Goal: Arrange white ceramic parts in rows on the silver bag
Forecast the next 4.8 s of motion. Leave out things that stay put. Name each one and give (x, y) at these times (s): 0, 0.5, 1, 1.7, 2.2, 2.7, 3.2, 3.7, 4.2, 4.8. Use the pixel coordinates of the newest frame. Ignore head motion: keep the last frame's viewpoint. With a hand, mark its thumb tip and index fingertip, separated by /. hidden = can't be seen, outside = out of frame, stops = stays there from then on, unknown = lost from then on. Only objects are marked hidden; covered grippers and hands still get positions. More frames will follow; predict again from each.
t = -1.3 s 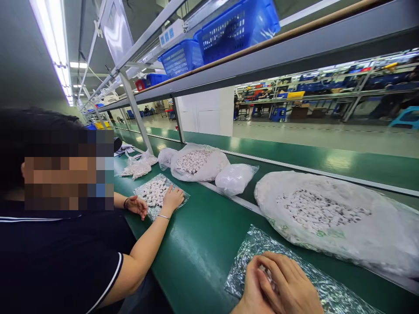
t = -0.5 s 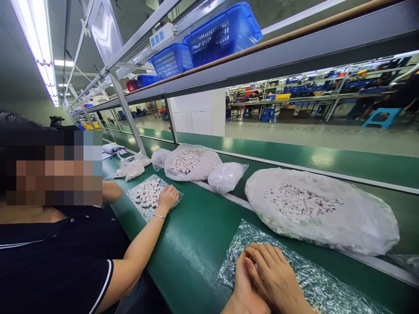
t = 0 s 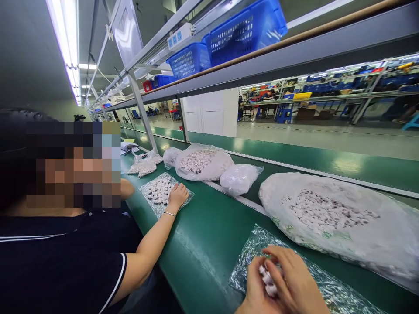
handful of white ceramic parts: hidden (250, 278) (257, 255) (260, 268) (258, 270) (251, 268) (261, 279) (256, 277) (250, 271) (241, 263)
white ceramic part: hidden hidden hidden hidden hidden hidden hidden (273, 250) (276, 249) (264, 262)
right hand: (271, 260)/(266, 252) (267, 279)/(259, 257) unknown

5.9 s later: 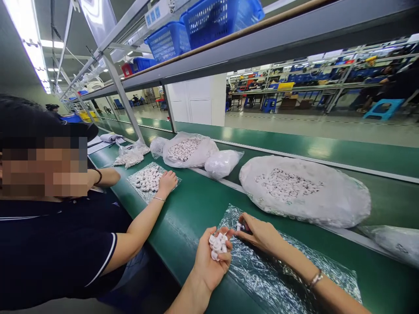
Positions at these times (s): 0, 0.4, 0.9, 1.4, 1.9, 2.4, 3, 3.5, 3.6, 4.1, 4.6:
handful of white ceramic parts: (218, 245) (232, 229) (236, 235) (222, 226) (236, 239) (226, 230) (224, 229) (226, 229) (226, 230) (233, 235) (238, 242)
white ceramic part: hidden hidden hidden hidden hidden (252, 218) (254, 231) (252, 231) (251, 229) hidden hidden
left hand: (216, 226)/(223, 228) (231, 211)/(238, 216) (236, 216)/(242, 222) (220, 211)/(226, 214) (236, 217)/(242, 228) (225, 213)/(232, 219) (224, 213)/(231, 217) (226, 214)/(232, 218) (227, 214)/(232, 219) (230, 216)/(242, 225) (237, 217)/(248, 232)
right hand: (238, 229)/(242, 225) (244, 225)/(243, 224) (243, 221)/(244, 228) (246, 222)/(246, 229) (237, 233)/(241, 234) (255, 218)/(250, 216) (255, 232)/(253, 230) (249, 231)/(245, 227) (248, 229)/(244, 226) (248, 226)/(247, 220) (247, 228)/(243, 230)

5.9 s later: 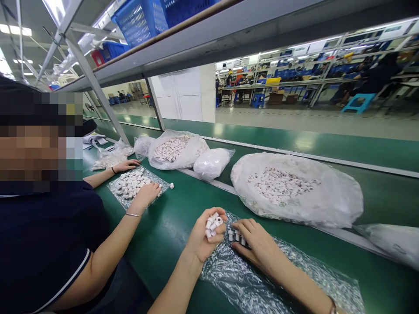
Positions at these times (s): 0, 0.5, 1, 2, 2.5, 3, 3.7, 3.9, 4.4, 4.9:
handful of white ceramic parts: (213, 225) (212, 228) (229, 246) (232, 249) (230, 252) (230, 252) (229, 250) (233, 254) (231, 249) (218, 237)
white ceramic part: hidden hidden hidden hidden (244, 240) (255, 246) hidden hidden hidden hidden
white ceramic part: hidden hidden hidden hidden hidden hidden hidden hidden (243, 239) (245, 228)
left hand: (216, 210)/(221, 213) (212, 211)/(220, 215) (230, 219)/(236, 234) (233, 222)/(247, 237) (242, 233)/(241, 242) (240, 233)/(245, 244) (241, 241)/(241, 234) (245, 250)/(244, 239) (243, 235)/(240, 241) (221, 215)/(223, 218)
right hand: (236, 241)/(232, 229) (234, 229)/(232, 222) (232, 243)/(232, 239) (244, 236)/(243, 238) (244, 239)/(247, 243) (256, 254)/(261, 251) (248, 239)/(250, 237) (241, 248)/(244, 251) (244, 242)/(249, 243) (246, 235)/(244, 229)

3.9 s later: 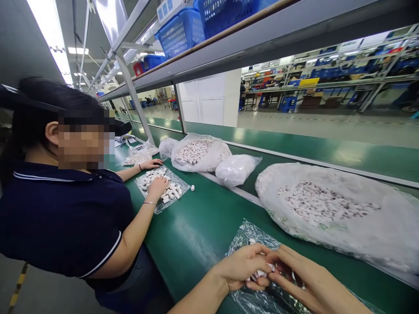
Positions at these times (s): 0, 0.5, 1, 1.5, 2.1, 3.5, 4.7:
handful of white ceramic parts: (261, 274) (259, 267) (243, 251) (232, 238) (251, 258) (246, 252) (225, 233)
white ceramic part: hidden (274, 259) (276, 248) (257, 247) hidden hidden (257, 248)
left hand: (276, 273)/(274, 260) (275, 255)/(269, 261) (248, 227)/(249, 231) (234, 221)/(241, 225) (255, 231)/(265, 240) (241, 223)/(256, 234) (228, 219)/(231, 218)
right hand: (271, 269)/(274, 273) (275, 263)/(280, 266) (277, 256)/(274, 248) (253, 248)/(253, 241) (257, 256)/(253, 252) (253, 255)/(248, 251) (279, 248)/(275, 238)

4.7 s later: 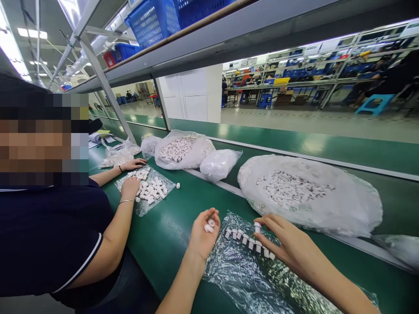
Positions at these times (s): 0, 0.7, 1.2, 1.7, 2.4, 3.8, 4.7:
handful of white ceramic parts: (209, 226) (215, 222) (219, 225) (215, 224) hidden (245, 297) (245, 297)
white ceramic part: (258, 228) (233, 244) stops
left hand: (212, 212)/(215, 211) (213, 212)/(216, 210) (217, 214)/(221, 214) (214, 213)/(217, 212) (243, 265)/(256, 269) (238, 268)/(251, 268) (236, 270)/(252, 269)
right hand: (257, 233)/(254, 224) (245, 239)/(243, 232) (260, 185)/(263, 182) unknown

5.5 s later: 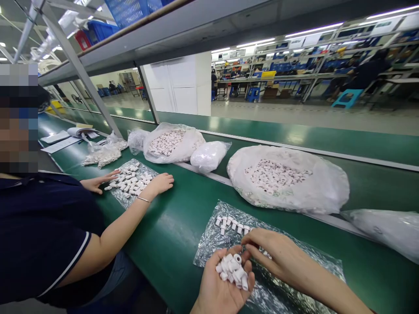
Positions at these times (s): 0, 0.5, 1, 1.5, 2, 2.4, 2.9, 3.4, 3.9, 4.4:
handful of white ceramic parts: (232, 270) (205, 227) (199, 228) (198, 228) (198, 228) (198, 230) (199, 229) (229, 254) (221, 262) (220, 264)
left hand: (226, 246)/(238, 245) (201, 216)/(208, 209) (195, 217)/(199, 210) (194, 218)/(198, 211) (194, 218)/(198, 211) (193, 219)/(197, 212) (194, 219)/(198, 211) (224, 237)/(233, 231) (216, 244)/(224, 238) (214, 245)/(222, 238)

